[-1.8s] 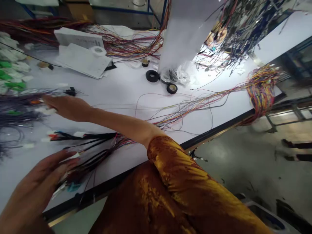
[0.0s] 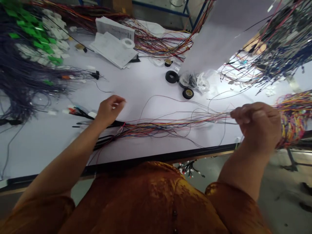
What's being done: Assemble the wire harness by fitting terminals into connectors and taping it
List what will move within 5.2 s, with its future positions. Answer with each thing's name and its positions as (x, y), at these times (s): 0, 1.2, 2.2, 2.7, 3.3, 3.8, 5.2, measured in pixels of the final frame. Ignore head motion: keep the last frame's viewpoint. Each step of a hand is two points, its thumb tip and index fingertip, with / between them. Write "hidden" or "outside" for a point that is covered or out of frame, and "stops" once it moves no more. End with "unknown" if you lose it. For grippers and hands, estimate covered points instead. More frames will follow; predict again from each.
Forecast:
small white connector: hidden hidden (70, 187) (74, 174) (77, 173) (80, 172) (85, 173)
thin purple wire: (175, 112) (176, 117) (93, 168) (82, 166) (87, 163) (90, 166) (94, 168)
right hand: (251, 110)/(237, 118) (215, 107)/(212, 112) (90, 164)/(96, 164) (79, 168)/(82, 168) (82, 166)/(85, 167) (86, 166)/(93, 168) (87, 168)/(92, 171)

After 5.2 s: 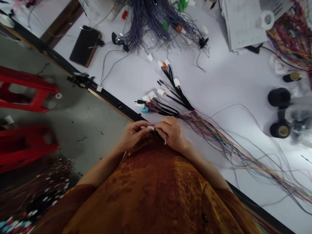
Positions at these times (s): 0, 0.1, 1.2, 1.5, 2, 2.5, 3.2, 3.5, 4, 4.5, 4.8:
small white connector: (151, 128) (151, 128) (157, 117) (154, 120) (153, 118) (152, 117) (156, 120) (153, 116) (156, 97) (154, 97) (155, 94)
thin purple wire: (160, 131) (160, 129) (165, 122) (164, 122) (161, 121) (160, 119) (161, 123) (160, 117) (161, 100) stops
left hand: (151, 129)/(153, 126) (152, 128)/(153, 126) (155, 120)/(157, 112) (155, 117)/(154, 120) (153, 115)/(155, 115) (152, 117)/(153, 116) (155, 120)/(156, 118) (155, 112)/(155, 110) (159, 93)/(157, 96) (158, 91)/(156, 94) (160, 92)/(157, 90)
right hand: (156, 127)/(156, 131) (156, 127)/(155, 129) (169, 122)/(170, 127) (170, 122)/(170, 117) (164, 114)/(159, 110) (164, 117)/(163, 120) (162, 119)/(161, 124) (161, 117)/(160, 119) (161, 106)/(157, 102) (167, 105)/(164, 109) (168, 104)/(163, 105)

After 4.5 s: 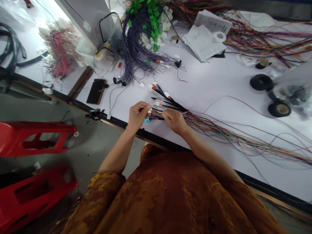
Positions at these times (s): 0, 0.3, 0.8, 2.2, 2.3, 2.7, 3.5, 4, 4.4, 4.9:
multicolored wire harness with black taped branches: (194, 119) (194, 119) (194, 119) (200, 120) (200, 120) (211, 125) (208, 124) (217, 128) (212, 124) (200, 129)
black tape roll with tan core: (280, 109) (280, 109) (280, 109) (274, 106) (253, 101) (179, 108) (170, 119) (179, 109) (177, 120) (167, 114)
small white connector: (150, 110) (150, 108) (150, 108) (149, 107) (148, 107) (153, 105) (159, 104) (159, 115) (166, 107) (183, 137)
right hand: (162, 114)/(161, 118) (162, 113)/(159, 115) (160, 113)/(160, 116) (274, 104)/(278, 102) (257, 100)/(259, 97) (180, 98)/(179, 102) (172, 115)/(174, 111) (183, 107)/(181, 102) (178, 117)/(178, 111) (169, 119)/(166, 115)

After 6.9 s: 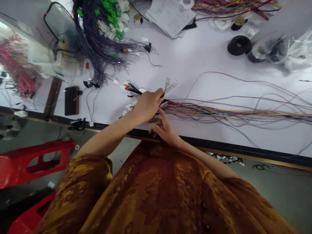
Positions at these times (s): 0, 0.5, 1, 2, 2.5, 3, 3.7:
multicolored wire harness with black taped branches: (183, 109) (196, 111) (192, 112) (193, 106) (195, 114) (193, 116) (191, 113)
black tape roll with tan core: (165, 104) (162, 102) (163, 111) (178, 82) stops
left hand: (163, 98)/(162, 100) (150, 106)/(150, 108) (157, 110)/(158, 111) (155, 107)/(153, 111) (146, 101)/(144, 97) (153, 108)/(154, 105) (151, 98)/(151, 100)
right hand: (152, 126)/(154, 110) (163, 109)/(163, 106) (162, 116)/(160, 112) (158, 104)/(157, 94) (160, 101)/(160, 105) (159, 102)/(160, 106) (156, 103)/(156, 103)

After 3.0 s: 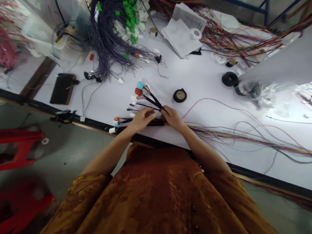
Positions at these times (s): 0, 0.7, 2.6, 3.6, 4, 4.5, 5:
multicolored wire harness with black taped branches: (191, 129) (190, 126) (186, 119) (187, 119) (193, 120) (180, 116) (177, 116)
black tape roll with tan core: (180, 96) (180, 96) (180, 96) (180, 96) (180, 96) (170, 99) (167, 103)
left hand: (156, 115)/(156, 112) (155, 105)/(155, 107) (159, 100)/(157, 102) (158, 106)/(159, 104) (159, 104)/(158, 103) stops
right hand: (161, 110)/(161, 114) (158, 111)/(158, 111) (286, 156)/(298, 150) (160, 107)/(161, 108) (170, 103)/(170, 102) (172, 93)/(172, 93) (163, 92)/(167, 97)

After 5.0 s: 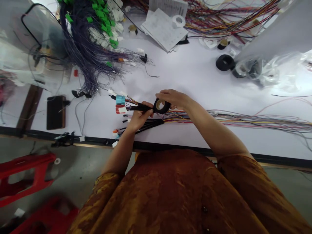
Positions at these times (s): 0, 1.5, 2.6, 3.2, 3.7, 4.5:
multicolored wire harness with black taped branches: (175, 117) (189, 113) (194, 113) (186, 116) (194, 119) (197, 120)
black tape roll with tan core: (162, 105) (166, 115) (165, 102) (163, 119) (162, 108) (172, 111)
left hand: (155, 110)/(152, 107) (155, 108)/(153, 107) (155, 108)/(154, 107) (161, 107)/(157, 107) (162, 112)/(159, 108) (163, 114)/(159, 113)
right hand: (155, 95)/(160, 100) (167, 118)/(163, 105) (166, 99)/(163, 96) (166, 119)/(166, 111) (168, 114)/(166, 112) (174, 109)/(172, 103)

